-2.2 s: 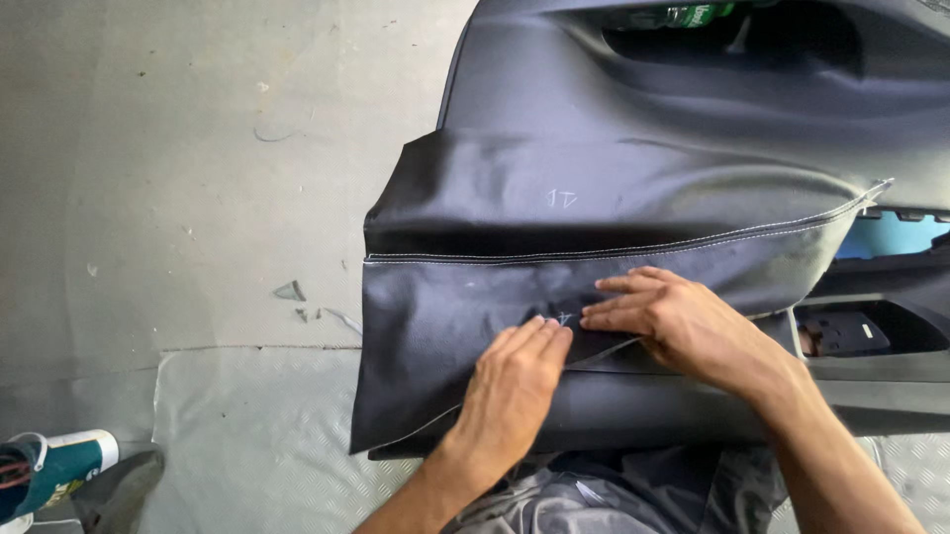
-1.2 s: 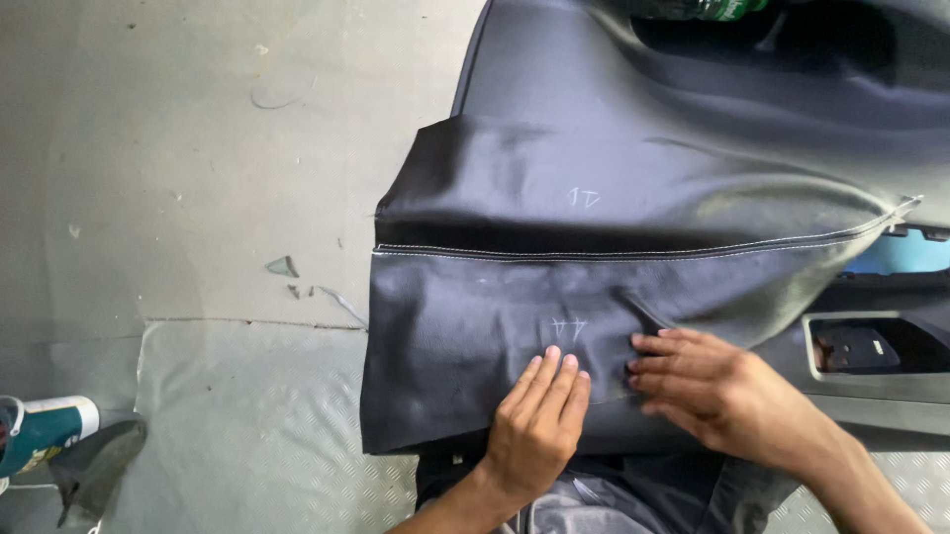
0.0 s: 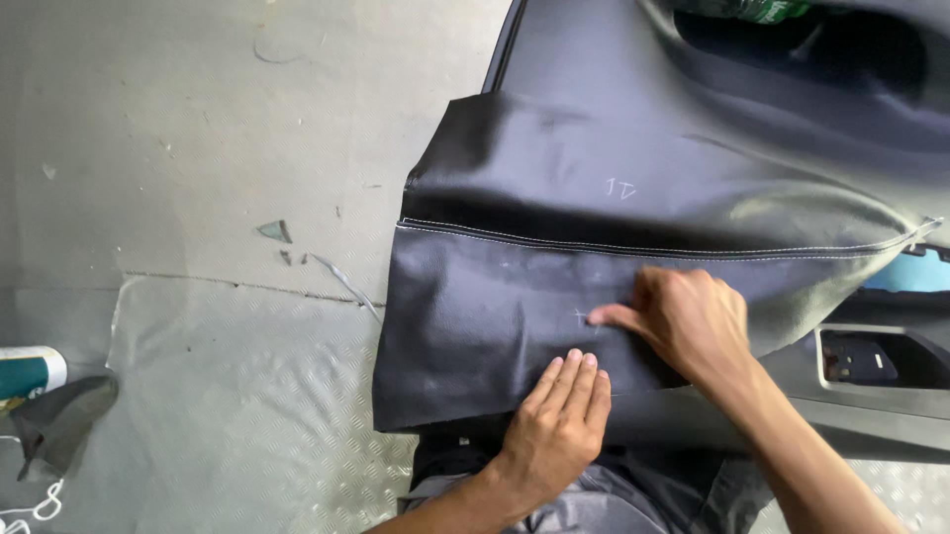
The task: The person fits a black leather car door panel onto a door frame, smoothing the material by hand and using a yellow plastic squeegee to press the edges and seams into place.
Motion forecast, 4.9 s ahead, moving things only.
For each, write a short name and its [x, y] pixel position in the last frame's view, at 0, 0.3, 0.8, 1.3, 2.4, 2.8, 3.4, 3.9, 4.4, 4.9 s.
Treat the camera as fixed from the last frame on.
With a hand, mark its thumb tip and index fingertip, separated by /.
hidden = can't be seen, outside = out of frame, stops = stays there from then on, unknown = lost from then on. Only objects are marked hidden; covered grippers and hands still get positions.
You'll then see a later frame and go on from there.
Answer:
black stitched leather cover: [606, 252] [601, 248] [606, 250] [612, 253] [625, 247] [680, 280] [661, 256] [642, 257] [642, 257] [631, 256]
left hand: [593, 404]/[597, 373] [589, 403]/[596, 371] [586, 415]/[598, 379] [599, 421]/[593, 394] [638, 163]/[614, 106] [693, 270]/[690, 249] [636, 208]/[655, 158] [625, 193]/[636, 167] [634, 182]/[630, 176] [635, 175]/[632, 176]
right hand: [592, 322]/[649, 313] [587, 322]/[610, 276] [564, 353]/[583, 275] [567, 348]/[589, 280] [568, 326]/[609, 267] [571, 330]/[616, 272] [562, 325]/[605, 264] [559, 336]/[589, 272] [614, 334]/[642, 267] [631, 307]/[692, 252]

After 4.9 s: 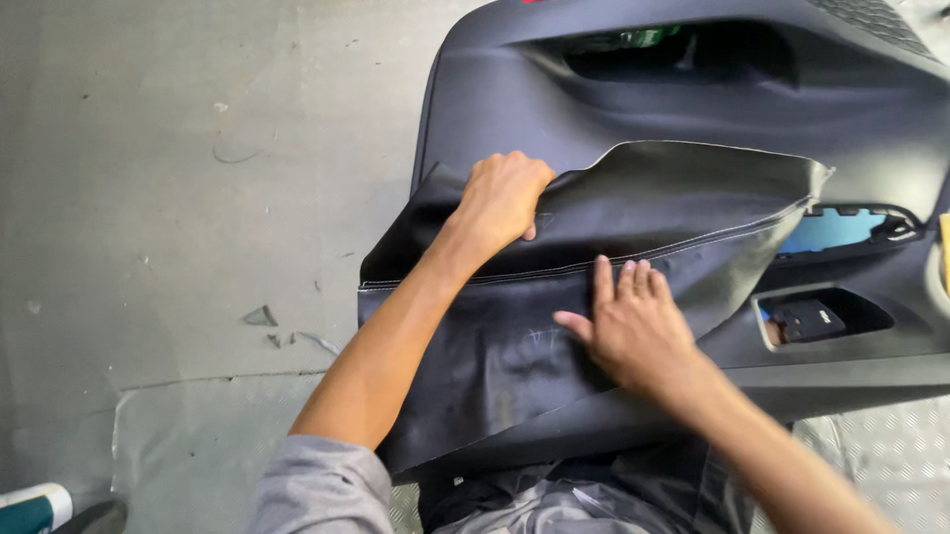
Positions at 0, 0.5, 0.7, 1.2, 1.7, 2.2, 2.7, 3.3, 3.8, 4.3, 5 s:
black stitched leather cover: [552, 271] [551, 274] [557, 275] [539, 276] [534, 280] [527, 278] [522, 280] [528, 278] [526, 284] [516, 280] [527, 276]
left hand: [538, 199]/[536, 201] [537, 203]/[532, 202] [537, 211]/[532, 195] [405, 256]/[338, 189] [393, 292]/[391, 275] [381, 315]/[366, 300] [374, 307]/[371, 296] [372, 326]/[377, 328] [370, 324]/[373, 327] [363, 400]/[369, 408] [366, 420]/[370, 415]
right hand: [563, 318]/[608, 256] [437, 345]/[473, 285] [435, 355]/[462, 294] [477, 336]/[525, 279] [370, 369]/[406, 301] [429, 369]/[471, 299] [377, 387]/[387, 312] [374, 402]/[365, 329] [373, 402]/[364, 335] [441, 372]/[446, 302] [431, 421]/[442, 325]

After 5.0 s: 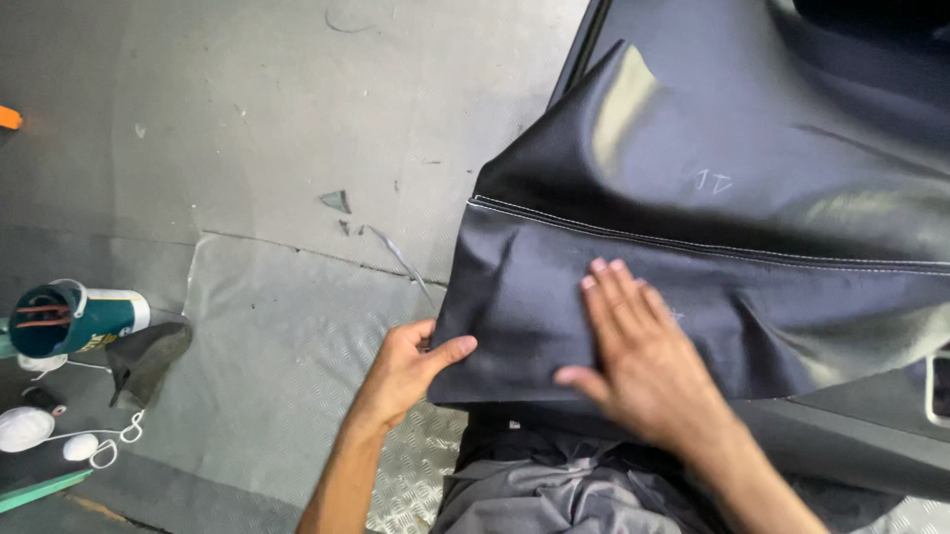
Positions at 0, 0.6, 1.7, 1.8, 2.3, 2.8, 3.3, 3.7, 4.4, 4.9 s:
black stitched leather cover: [695, 248] [690, 251] [688, 246] [689, 247] [715, 254] [717, 251] [729, 255] [727, 255] [725, 254] [713, 257]
left hand: [472, 347]/[471, 343] [467, 346]/[474, 336] [465, 305]/[458, 320] [468, 305]/[459, 321] [572, 317]/[562, 275] [782, 408]/[805, 375] [790, 414]/[805, 399] [792, 414]/[801, 405] [796, 391]/[809, 372] [777, 398]/[786, 384]
right hand: [555, 374]/[592, 277] [578, 364]/[634, 280] [557, 402]/[587, 309] [586, 390]/[629, 306] [629, 422]/[664, 340] [833, 391]/[793, 399] [797, 376]/[784, 417] [798, 373]/[785, 412] [820, 352]/[819, 355] [812, 353]/[875, 380]

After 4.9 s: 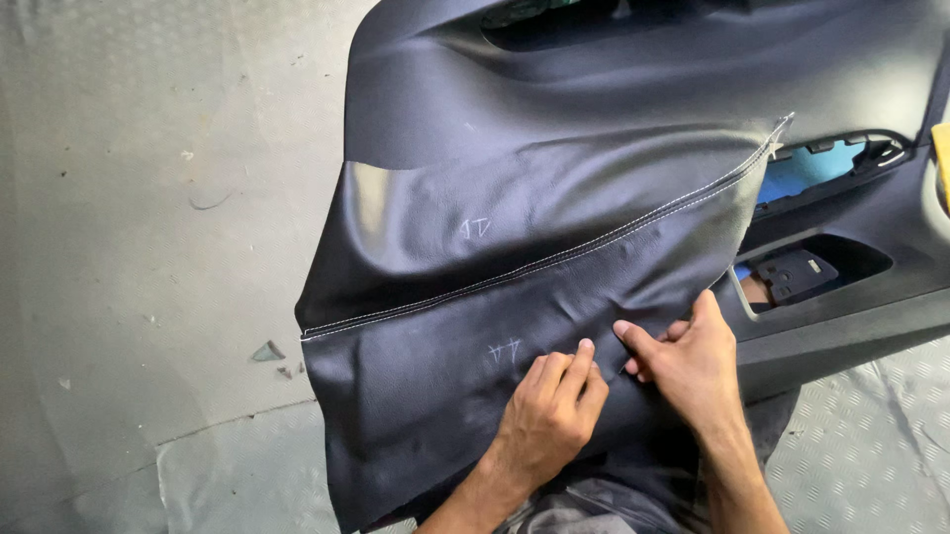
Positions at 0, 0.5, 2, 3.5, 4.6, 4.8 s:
black stitched leather cover: [499, 282] [498, 282] [499, 281] [477, 291] [504, 282] [501, 282]
left hand: [591, 382]/[591, 367] [589, 386]/[587, 375] [584, 396]/[581, 377] [459, 431]/[435, 368] [572, 407]/[541, 315] [573, 415]/[541, 318]
right hand: [619, 321]/[673, 322] [645, 307]/[663, 312] [549, 317]/[600, 295] [548, 374]/[546, 313] [589, 324]/[603, 263] [636, 278]/[671, 217]

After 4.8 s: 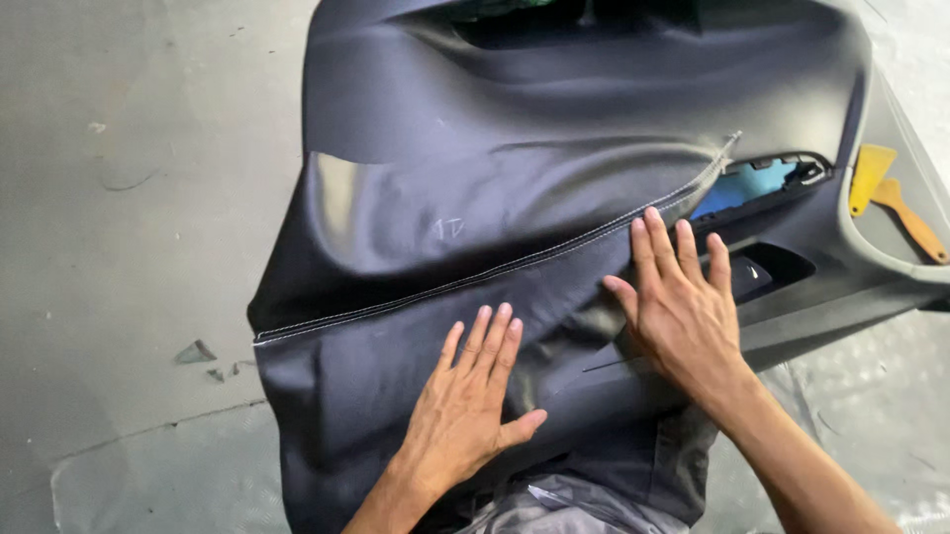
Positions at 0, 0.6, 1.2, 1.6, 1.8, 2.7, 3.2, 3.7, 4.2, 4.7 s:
left hand: [546, 417]/[513, 321] [549, 425]/[511, 327] [534, 452]/[517, 361] [538, 402]/[540, 362] [546, 406]/[546, 383] [542, 409]/[543, 387] [536, 402]/[538, 382] [546, 399]/[540, 374] [647, 279]/[658, 211] [652, 290]/[672, 209]
right hand: [605, 281]/[638, 220] [513, 342]/[511, 288] [557, 375]/[548, 312] [542, 300]/[563, 288] [518, 300]/[554, 287] [570, 289]/[594, 261] [578, 343]/[572, 290] [600, 372]/[603, 318] [667, 310]/[686, 282] [662, 308]/[678, 285]

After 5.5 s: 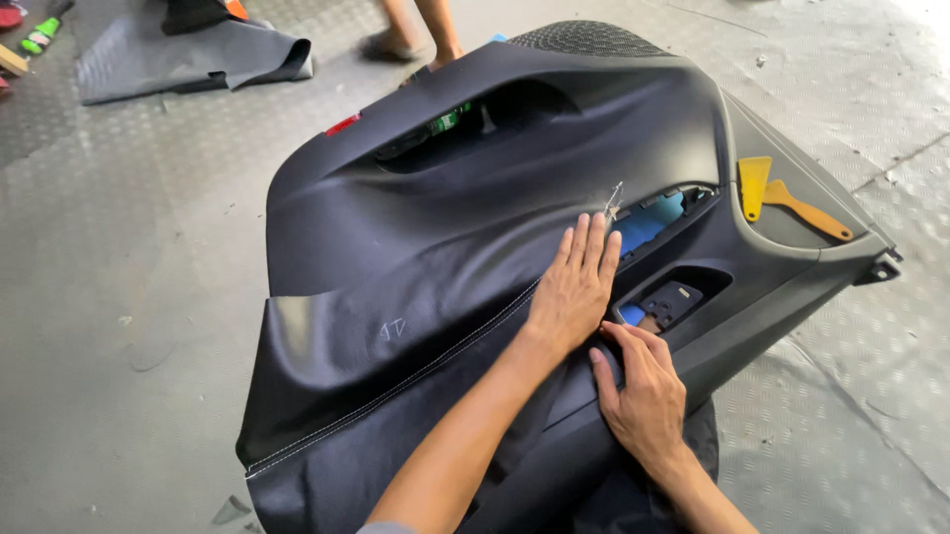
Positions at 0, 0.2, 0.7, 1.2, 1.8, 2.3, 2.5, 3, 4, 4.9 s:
left hand: [603, 279]/[612, 232] [605, 297]/[612, 246] [513, 252]/[476, 224] [508, 236]/[493, 208] [506, 237]/[494, 216] [503, 234]/[490, 215] [504, 236]/[490, 217] [473, 240]/[429, 240] [431, 251]/[388, 262] [269, 313]/[254, 322]
right hand: [594, 353]/[607, 324] [600, 350]/[611, 325] [600, 355]/[609, 331] [594, 353]/[609, 321] [442, 358]/[469, 287] [505, 309]/[547, 236] [537, 291]/[584, 233] [542, 280]/[598, 226] [356, 408]/[377, 316] [357, 406]/[370, 320]

